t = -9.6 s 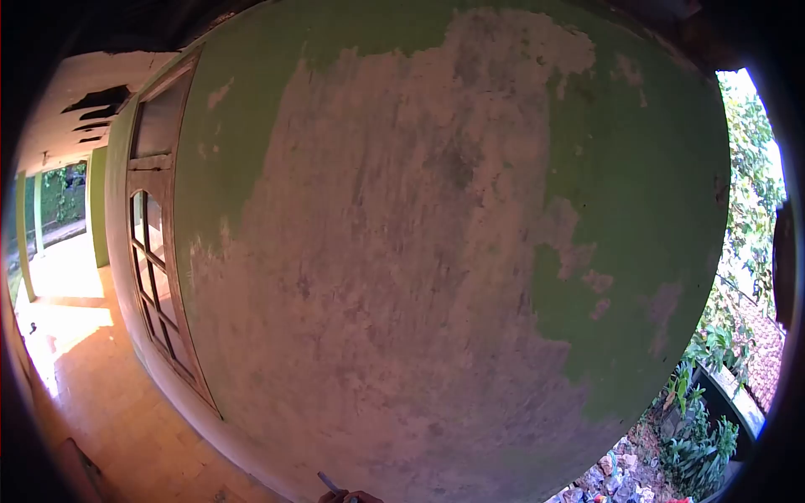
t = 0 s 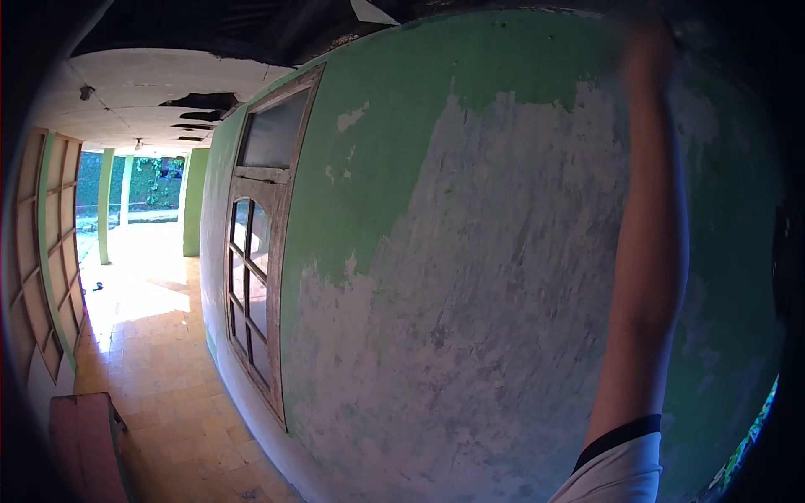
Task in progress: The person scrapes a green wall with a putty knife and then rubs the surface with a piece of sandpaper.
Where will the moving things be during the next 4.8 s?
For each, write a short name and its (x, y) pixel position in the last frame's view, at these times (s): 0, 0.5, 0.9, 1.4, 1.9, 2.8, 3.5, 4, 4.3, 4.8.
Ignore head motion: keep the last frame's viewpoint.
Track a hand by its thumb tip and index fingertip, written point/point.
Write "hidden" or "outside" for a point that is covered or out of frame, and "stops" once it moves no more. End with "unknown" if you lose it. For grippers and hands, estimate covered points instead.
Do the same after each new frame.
putty knife with blue-green handle: hidden hidden hidden hidden hidden (465, 487) outside outside outside outside

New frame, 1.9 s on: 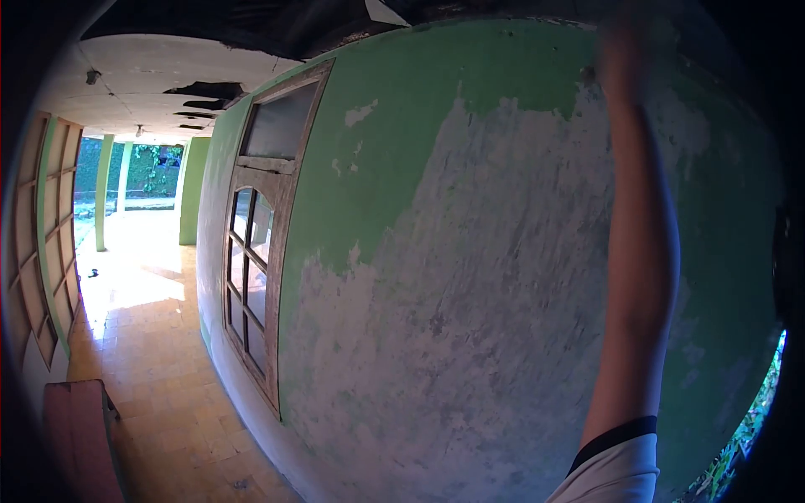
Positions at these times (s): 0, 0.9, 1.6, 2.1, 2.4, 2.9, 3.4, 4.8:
putty knife with blue-green handle: hidden (461, 468) outside outside outside outside (339, 490) (286, 353)
folded piece of sandpaper: hidden outside outside outside outside outside (537, 477) (536, 480)
left hand: (317, 492)/(321, 490) outside outside outside outside outside (347, 485)/(347, 483) (277, 319)/(279, 326)
right hand: (624, 13)/(616, 28) (458, 485)/(456, 476) outside outside outside outside (544, 482)/(554, 467) (545, 489)/(556, 473)

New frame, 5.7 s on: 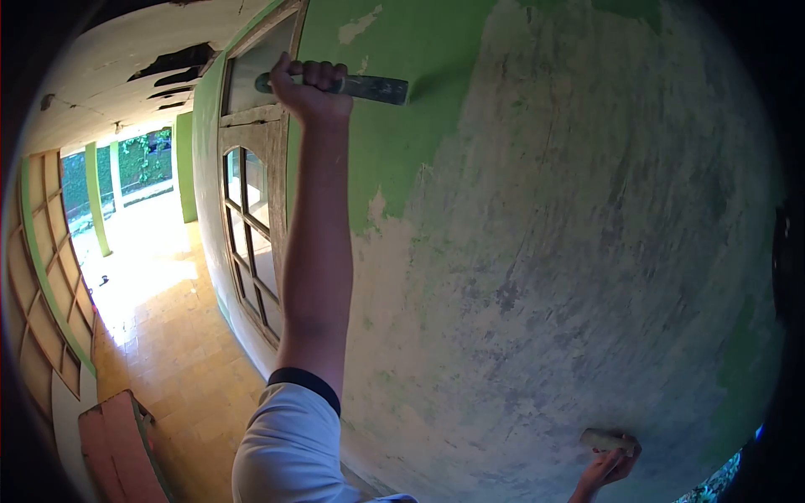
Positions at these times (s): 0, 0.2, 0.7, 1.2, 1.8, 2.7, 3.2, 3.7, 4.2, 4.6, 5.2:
putty knife with blue-green handle: (337, 84) (306, 91) (343, 92) (319, 81) (355, 88) (318, 70) (361, 79) (344, 69) (340, 76) (358, 87) (312, 72)
left hand: (276, 62)/(288, 74) (255, 81)/(270, 90) (283, 72)/(296, 85) (265, 72)/(280, 85) (291, 66)/(304, 81) (265, 58)/(278, 72) (298, 52)/(310, 69) (286, 46)/(297, 61) (275, 55)/(288, 69) (294, 59)/(308, 74) (251, 64)/(268, 74)

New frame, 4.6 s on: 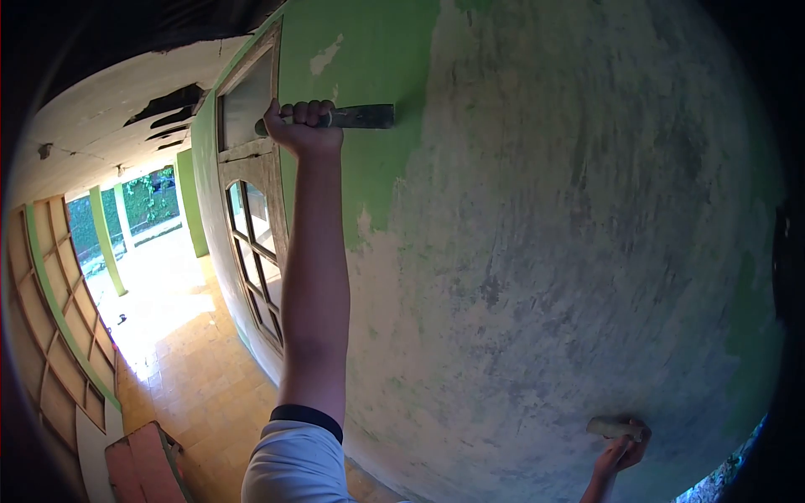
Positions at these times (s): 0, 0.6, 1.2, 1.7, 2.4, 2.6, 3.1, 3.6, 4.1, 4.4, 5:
putty knife with blue-green handle: (328, 118) (286, 111) (324, 105) (288, 98) (288, 95) (326, 93) (316, 88) (285, 99) (323, 103) (317, 103) (302, 89)
left hand: (269, 102)/(283, 113) (232, 112)/(248, 118) (257, 95)/(270, 103) (242, 94)/(254, 101) (243, 91)/(253, 100) (268, 85)/(278, 94) (263, 81)/(273, 90) (249, 92)/(255, 101) (271, 93)/(281, 101) (257, 98)/(267, 104) (254, 82)/(263, 85)

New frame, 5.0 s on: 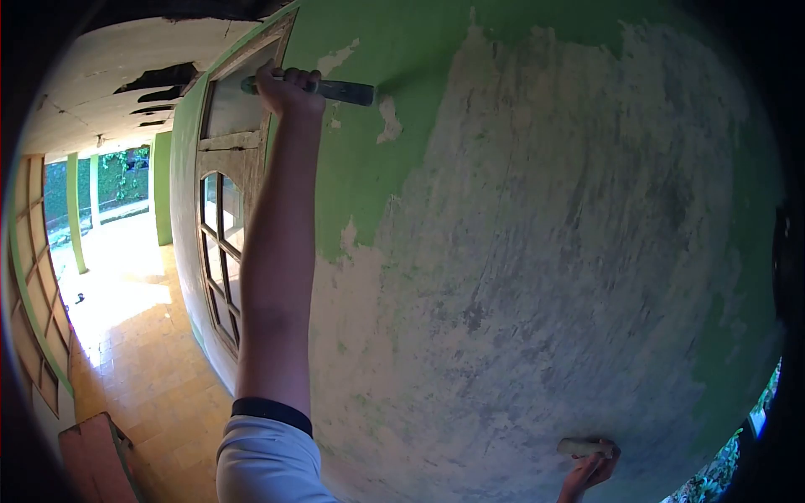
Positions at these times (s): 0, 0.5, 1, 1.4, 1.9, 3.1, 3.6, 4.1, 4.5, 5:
putty knife with blue-green handle: (311, 87) (294, 86) (322, 83) (330, 82) (325, 70) (317, 75) (294, 83) (290, 68) (283, 70) (294, 72)
left hand: (264, 69)/(272, 74) (253, 75)/(263, 82) (265, 64)/(272, 72) (274, 62)/(283, 71) (280, 56)/(289, 61) (272, 59)/(280, 69) (259, 68)/(264, 78) (246, 58)/(258, 67) (240, 63)/(252, 67) (254, 65)/(266, 67)

